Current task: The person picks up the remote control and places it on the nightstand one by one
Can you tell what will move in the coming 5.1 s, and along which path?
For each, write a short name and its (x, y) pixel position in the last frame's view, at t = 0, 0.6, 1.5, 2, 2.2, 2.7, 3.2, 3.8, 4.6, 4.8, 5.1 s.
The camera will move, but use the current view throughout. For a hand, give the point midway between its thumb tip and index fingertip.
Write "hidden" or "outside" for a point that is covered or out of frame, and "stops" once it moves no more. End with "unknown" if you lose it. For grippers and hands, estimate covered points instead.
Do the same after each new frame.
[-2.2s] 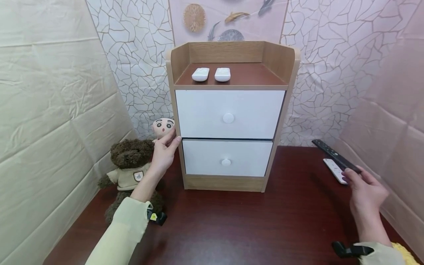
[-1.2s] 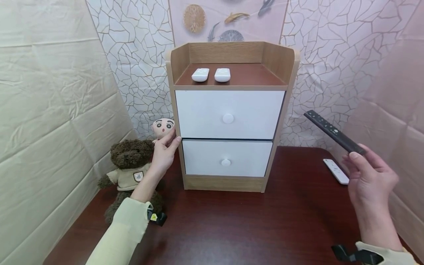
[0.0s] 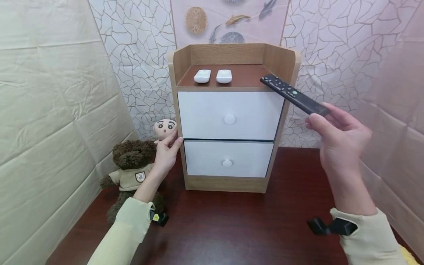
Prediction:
black remote control: (294, 96) (268, 79) (252, 79) (251, 79) (249, 79) (247, 78) stops
right hand: (317, 108) (281, 84) (261, 81) (258, 83) (257, 83) (256, 82) (255, 81) (254, 79) (320, 115) (343, 133) (356, 156)

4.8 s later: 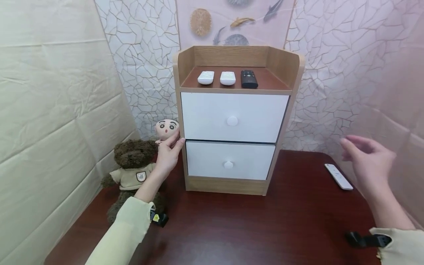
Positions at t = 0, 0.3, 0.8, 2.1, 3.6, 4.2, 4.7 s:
right hand: (346, 138) (358, 161) (355, 178) (350, 187) (348, 184) (347, 185) (348, 188)

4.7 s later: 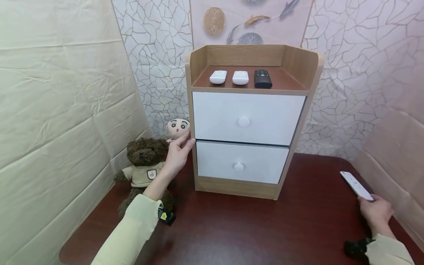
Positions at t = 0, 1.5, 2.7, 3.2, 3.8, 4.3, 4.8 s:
long slim white remote control: (356, 186) (356, 160) (363, 141) (356, 130) (322, 108) (303, 88) (296, 80)
right hand: (369, 196) (367, 173) (381, 159) (377, 150) (347, 127) (325, 105) (313, 94)

